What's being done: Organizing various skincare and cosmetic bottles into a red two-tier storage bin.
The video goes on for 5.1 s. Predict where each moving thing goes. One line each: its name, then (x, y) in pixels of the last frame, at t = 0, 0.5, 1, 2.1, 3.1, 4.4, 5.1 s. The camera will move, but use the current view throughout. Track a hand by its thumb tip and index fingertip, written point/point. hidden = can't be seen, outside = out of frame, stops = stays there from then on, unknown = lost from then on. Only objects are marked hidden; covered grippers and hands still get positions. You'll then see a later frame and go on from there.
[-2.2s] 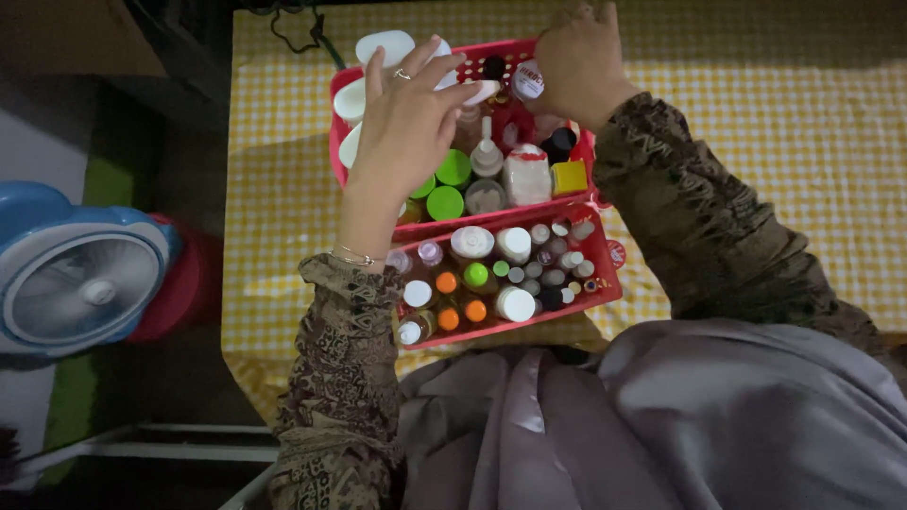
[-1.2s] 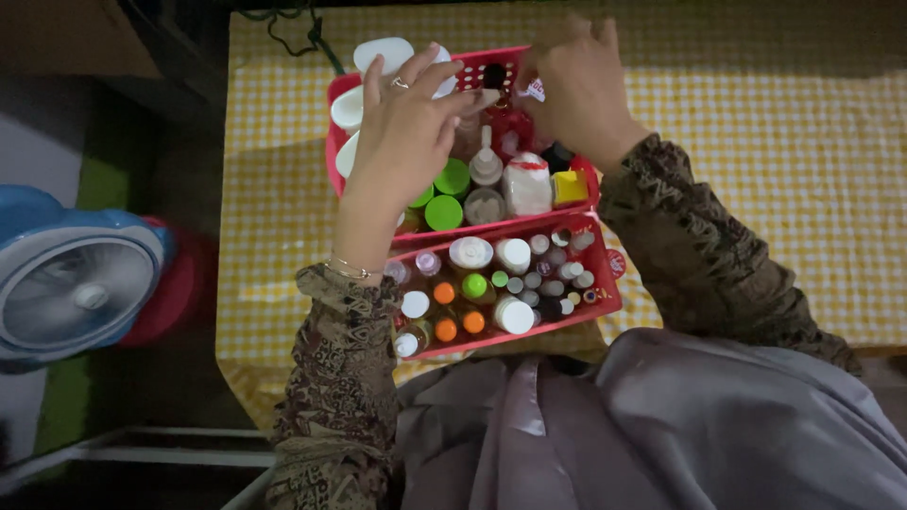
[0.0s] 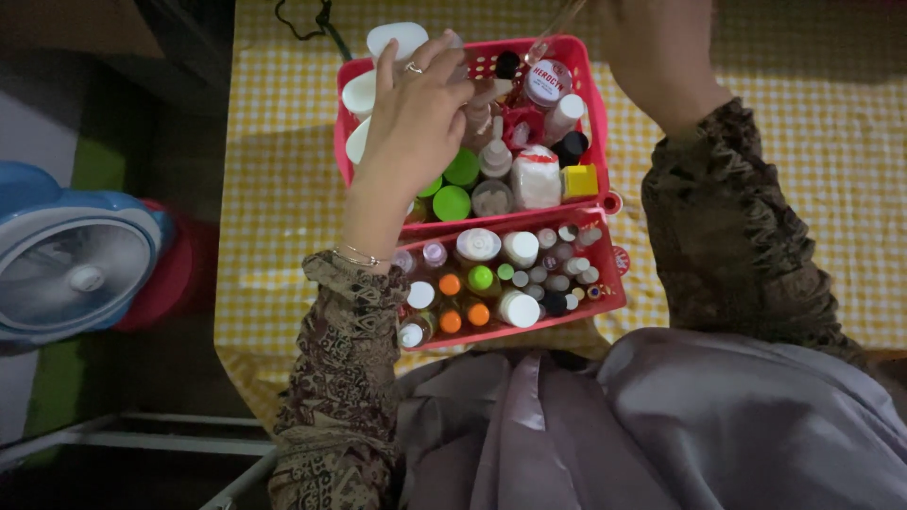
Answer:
left hand: (453, 113)/(463, 108) (457, 108)/(482, 91) (456, 110)/(483, 91) (422, 312)/(405, 265) (483, 313)/(489, 268) (489, 310)/(493, 271) (443, 289)/(437, 246)

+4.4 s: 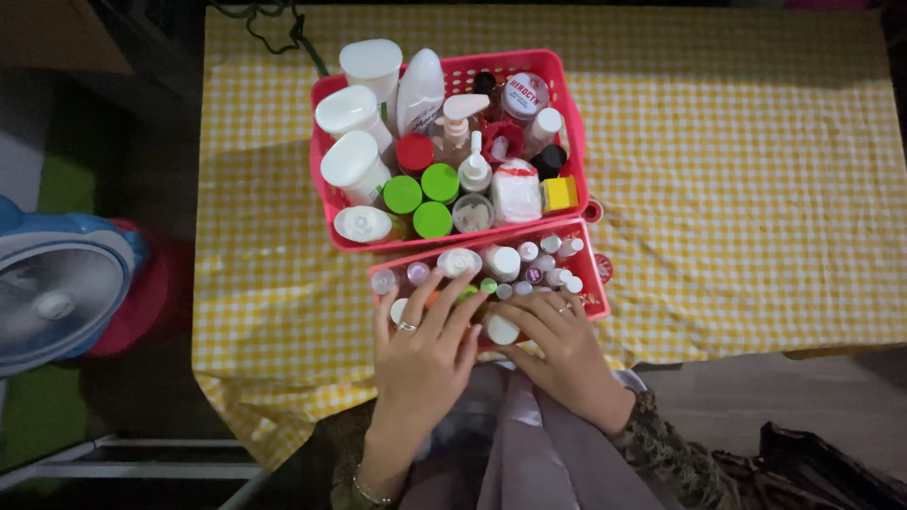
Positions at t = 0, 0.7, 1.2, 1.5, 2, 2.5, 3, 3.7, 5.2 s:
small orange-capped oil bottle: (461, 325) (461, 325) (461, 325) (457, 324) (448, 322) (437, 319) (475, 341) hidden hidden
white-capped bottle of yellow-green oil: (400, 310) (400, 310) (400, 310) (400, 310) (400, 310) (400, 310) (400, 310) (400, 310) (340, 349)
left hand: (473, 323)/(477, 283) (423, 305)/(415, 259) (438, 301)/(437, 279) (479, 329)/(479, 293) (466, 328)/(470, 310) (435, 339)/(432, 297) (459, 375)/(450, 341) (430, 335)/(419, 317) (351, 368)/(303, 342)
right hand: (500, 350)/(496, 303) (501, 322)/(506, 276) (573, 278)/(574, 258) (555, 282)/(557, 251) (560, 281)/(545, 247) (551, 275)/(544, 239) (474, 365)/(457, 305) (466, 334)/(443, 315) (417, 304)/(415, 285)

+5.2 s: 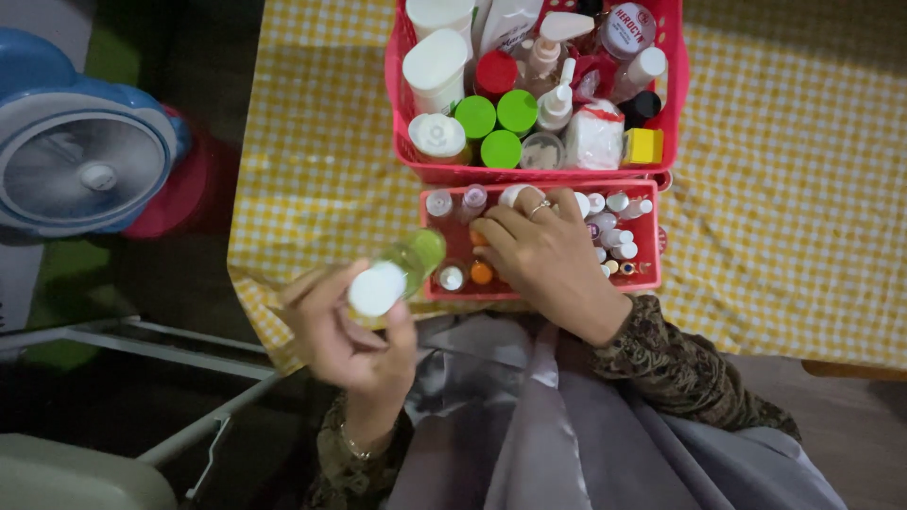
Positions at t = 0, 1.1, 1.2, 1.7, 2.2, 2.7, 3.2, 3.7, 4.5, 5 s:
small orange-capped oil bottle: (478, 237) (478, 237) (478, 237) (454, 245) (422, 245) (428, 295) (459, 278) (457, 272) (459, 289) (459, 289)
white-capped bottle of yellow-green oil: (395, 275) (523, 226) (536, 224) (490, 237) stops
small clear bottle with white cap: (451, 278) (451, 278) (451, 278) (451, 278) (451, 278) (449, 236) (455, 246) stops
left hand: (405, 296)/(358, 261) (473, 283)/(446, 201) (456, 267)/(439, 202) (430, 262)/(455, 231) (401, 256)/(405, 222) (417, 303)/(418, 273) (450, 278)/(468, 263) (474, 280)/(460, 250) (485, 271)/(479, 249) (512, 260)/(517, 246)
right hand: (474, 244)/(476, 224) (508, 275)/(502, 195) (511, 269)/(516, 192) (482, 252)/(480, 210) (469, 293)/(459, 254) (453, 246)/(447, 220) (501, 229)/(479, 213) (513, 281)/(514, 261) (540, 301)/(548, 277) (538, 303)/(552, 296)

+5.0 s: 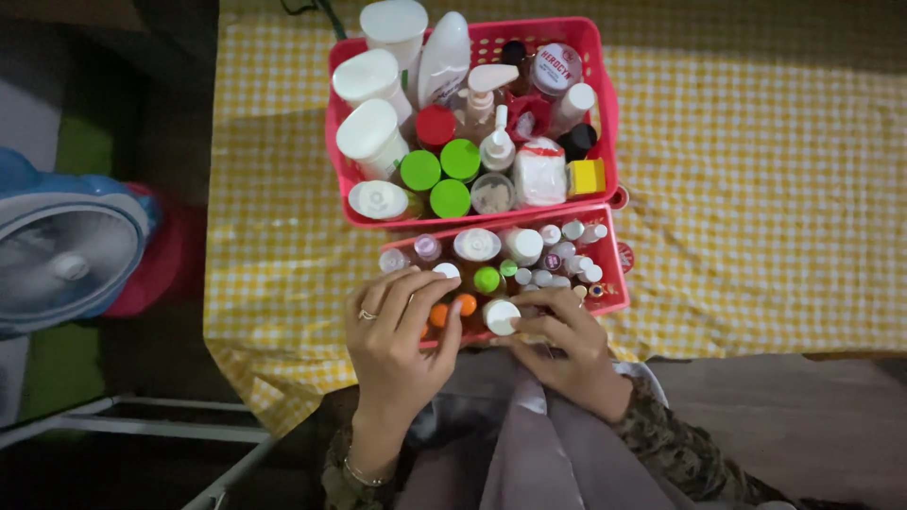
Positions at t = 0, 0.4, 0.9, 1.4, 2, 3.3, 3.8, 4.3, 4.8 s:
green-capped bottle with dark leaf label: (459, 159) (459, 159) (459, 159) (459, 159) (459, 159) (459, 159) (459, 159) (446, 155) (443, 123)
left hand: (462, 294)/(462, 281) (491, 307)/(496, 279) (493, 292)/(495, 268) (487, 285)/(492, 274) (476, 288)/(492, 278) (469, 314)/(486, 300) (394, 174)/(346, 105) (382, 165)/(351, 101) (443, 186)/(356, 99)
right hand: (500, 330)/(511, 322) (548, 276)/(552, 262) (522, 266)/(520, 224) (509, 258)/(502, 239) (507, 264)/(507, 237) (558, 290)/(571, 279) (545, 144)/(545, 126) (470, 161)/(427, 132) (445, 141)/(428, 71)

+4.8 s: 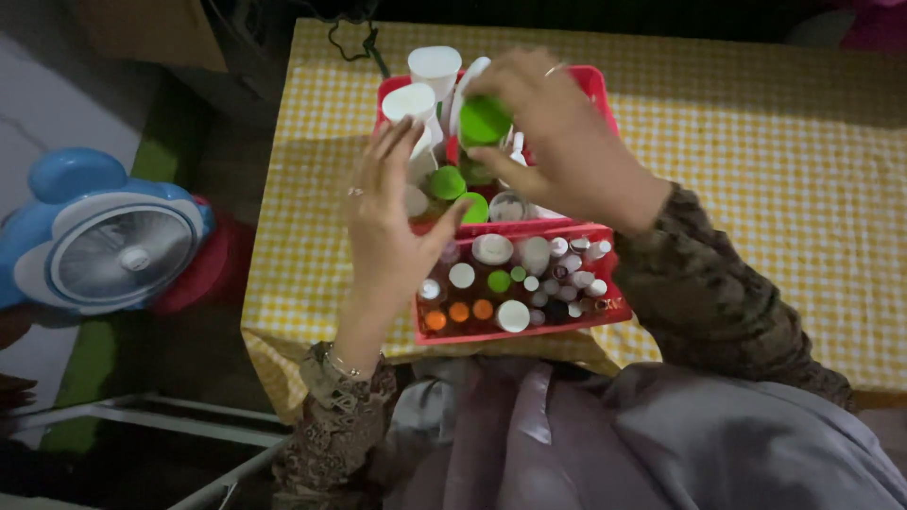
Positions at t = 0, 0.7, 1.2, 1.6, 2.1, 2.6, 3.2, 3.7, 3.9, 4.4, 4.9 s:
green-capped bottle with dark leaf label: (483, 139) (365, 191) (379, 142) (388, 152) (401, 165) (440, 201) (399, 159) (406, 168) stops
red-capped bottle: hidden hidden (544, 92) (544, 151) (516, 144) (569, 72) (556, 142) (587, 110) (568, 111) (580, 132) (495, 126)
green-capped white bottle: (446, 183) (446, 183) (446, 183) (452, 164) (460, 137) (468, 107) (386, 88) stops
green-capped bottle: (472, 210) (472, 210) (472, 210) (472, 210) (472, 210) hidden hidden (463, 142) (459, 154) (460, 135) (460, 135)
left hand: (478, 197)/(414, 121) (423, 212)/(384, 170) (445, 165)/(390, 112) (454, 175)/(408, 140) (459, 185)/(426, 135) (488, 256)/(489, 164) (459, 170)/(431, 105) (461, 189)/(437, 110) (462, 193)/(437, 115) (466, 196)/(437, 114) (459, 191)/(434, 115)
right hand: (483, 156)/(473, 100) (465, 157)/(445, 141) (565, 27)/(523, 4) (448, 175)/(464, 160) (461, 171)/(473, 128) (497, 69)/(508, 10) (499, 193)/(495, 186) (480, 153)/(474, 128) (471, 139)/(470, 129) (476, 146)/(462, 115) (496, 135)/(487, 80)

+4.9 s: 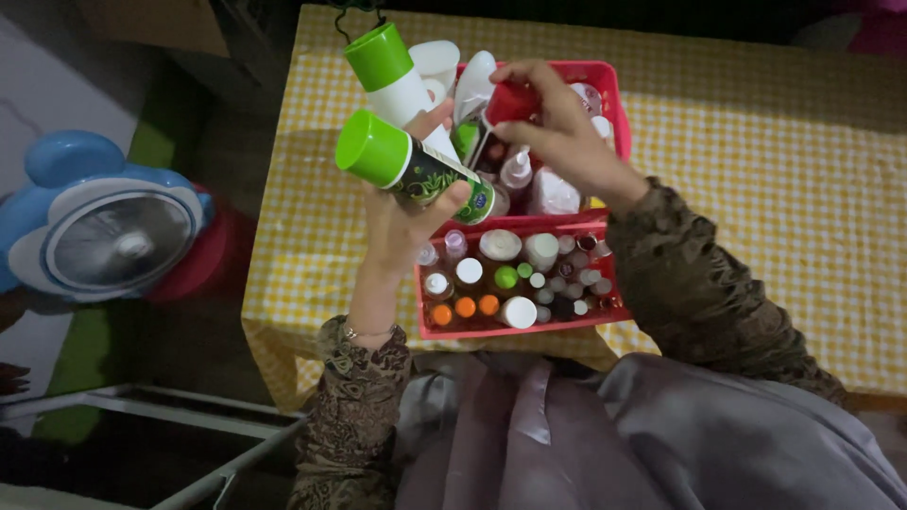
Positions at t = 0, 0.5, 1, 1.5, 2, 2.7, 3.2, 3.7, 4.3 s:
green-capped bottle with dark leaf label: (415, 169) (418, 170) (425, 175) (460, 200) (421, 176) (416, 174) (419, 175) (426, 176) (443, 155)
red-capped bottle: (503, 125) hidden hidden hidden (479, 177) stops
green-capped white bottle: (398, 89) (399, 89) (406, 88) (502, 113) (516, 131) (504, 142) (498, 162) (488, 156) (493, 155)
green-capped bottle: (465, 139) (465, 139) (465, 139) (465, 139) (465, 139) (476, 128) (473, 118) stops
left hand: (468, 190)/(444, 113) (480, 192)/(453, 115) (488, 199)/(461, 121) (504, 238)/(499, 186) (461, 213)/(479, 154) (452, 199)/(468, 142) (467, 195)/(478, 144) (474, 197)/(480, 148) (493, 184)/(466, 132)
right hand: (504, 134)/(496, 79) (461, 198)/(454, 158) (473, 181)/(474, 166) (496, 142)/(497, 54) (505, 153)/(521, 88) (507, 162)/(504, 104) (500, 187)/(482, 142) (499, 177)/(484, 134) (498, 146)/(494, 135)

